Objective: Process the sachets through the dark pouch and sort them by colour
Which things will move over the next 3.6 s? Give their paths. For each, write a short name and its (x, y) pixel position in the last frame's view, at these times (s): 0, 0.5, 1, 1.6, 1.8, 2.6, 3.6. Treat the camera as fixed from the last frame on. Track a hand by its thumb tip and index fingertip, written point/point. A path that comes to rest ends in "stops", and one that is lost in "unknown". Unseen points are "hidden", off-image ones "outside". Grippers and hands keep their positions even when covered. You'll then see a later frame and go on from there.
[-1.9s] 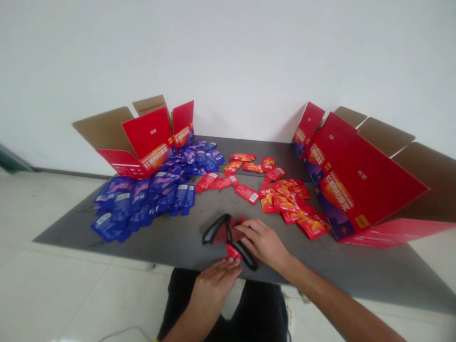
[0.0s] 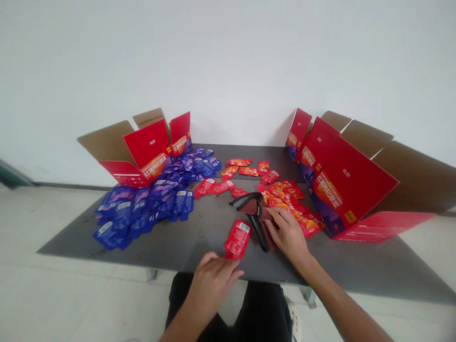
dark red pouch with black trim: (256, 215) (288, 240) (288, 240) (229, 243) (227, 224) (223, 231) (239, 202)
red and orange sachet: (237, 239) (239, 238) (231, 229) (235, 222) (233, 240) hidden (234, 232)
left hand: (240, 271)/(241, 263) (240, 255)/(233, 239) (223, 236)/(221, 223) (241, 280)/(241, 260) (243, 280)/(242, 259) (245, 280)/(242, 260) (245, 266)/(243, 256)
right hand: (267, 220)/(263, 209) (298, 242)/(296, 235) (297, 240)/(294, 233) (243, 241)/(235, 232) (237, 225)/(231, 218) (236, 229)/(228, 222) (248, 203)/(243, 196)

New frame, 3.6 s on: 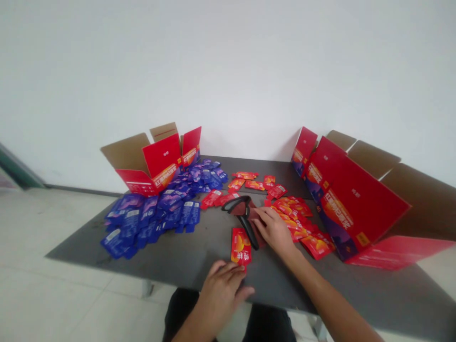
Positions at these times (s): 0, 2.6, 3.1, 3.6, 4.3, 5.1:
dark red pouch with black trim: (247, 216) hidden hidden hidden (269, 229) (264, 228)
red and orange sachet: (241, 247) (293, 181) stops
red and orange sachet: (254, 185) (254, 185) (253, 185) (251, 184) (240, 257) (247, 252)
left hand: (252, 286)/(249, 274) (254, 193)/(252, 189) unknown

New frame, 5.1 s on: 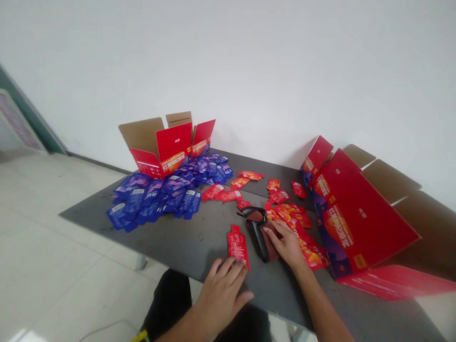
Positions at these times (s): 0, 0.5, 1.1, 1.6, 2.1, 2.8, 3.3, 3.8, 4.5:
dark red pouch with black trim: (259, 230) (257, 229) (238, 223) (233, 233) (231, 238) (232, 235) (230, 233) (233, 228) (236, 221)
red and orange sachet: (238, 249) (237, 249) (234, 255) (232, 260) (230, 262) (233, 258) (233, 258) (234, 255) (235, 254)
left hand: (253, 293)/(250, 269) (241, 287)/(244, 272) (238, 297)/(241, 277) stops
right hand: (268, 230)/(264, 223) (267, 231)/(263, 222) (247, 231)/(241, 221) (241, 239)/(236, 227) (241, 243)/(235, 232) (241, 239)/(236, 231) (239, 236)/(235, 228) (240, 234)/(237, 227) (243, 226)/(240, 218)

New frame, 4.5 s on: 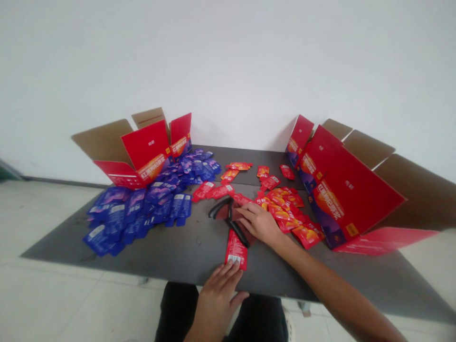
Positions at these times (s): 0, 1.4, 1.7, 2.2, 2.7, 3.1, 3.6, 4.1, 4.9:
dark red pouch with black trim: (232, 217) hidden (287, 253) (256, 248) (240, 242) (245, 224) (242, 224) (240, 225) (234, 262)
red and orange sachet: (237, 250) (238, 242) (249, 248) (246, 260) (244, 261) (249, 253) (249, 253) (249, 256) (248, 237)
left hand: (247, 290)/(244, 271) (249, 235)/(245, 216) (252, 259)/(256, 260) (255, 301)/(261, 284) (250, 291)/(259, 285) (250, 291)/(260, 283) (251, 291)/(260, 282) (250, 291)/(260, 282) (250, 290)/(260, 291)

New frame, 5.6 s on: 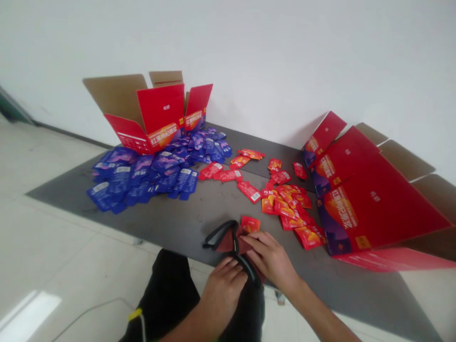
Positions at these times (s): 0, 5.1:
red and orange sachet: (249, 226) (309, 176)
red and orange sachet: (239, 161) (238, 222)
left hand: (243, 275)/(252, 277) (240, 221)/(234, 213)

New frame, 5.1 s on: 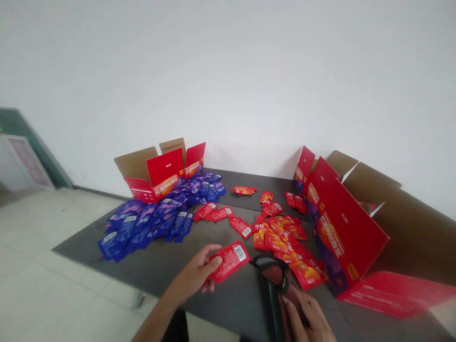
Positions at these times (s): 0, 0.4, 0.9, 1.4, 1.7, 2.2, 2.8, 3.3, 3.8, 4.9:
dark red pouch with black trim: hidden (277, 299) (212, 289) (205, 285) (220, 244) (216, 249) (205, 273) (208, 270) (208, 270) (204, 284)
red and orange sachet: (228, 261) (221, 273) (226, 261) (225, 259) (221, 277) (220, 280) hidden hidden hidden (225, 258)
left hand: (222, 258)/(222, 251) (217, 293)/(219, 271) (217, 330)/(228, 318) (214, 322)/(229, 319) (215, 322)/(229, 312) (213, 322)/(228, 313) (214, 323)/(226, 320) (214, 320)/(228, 318) stops

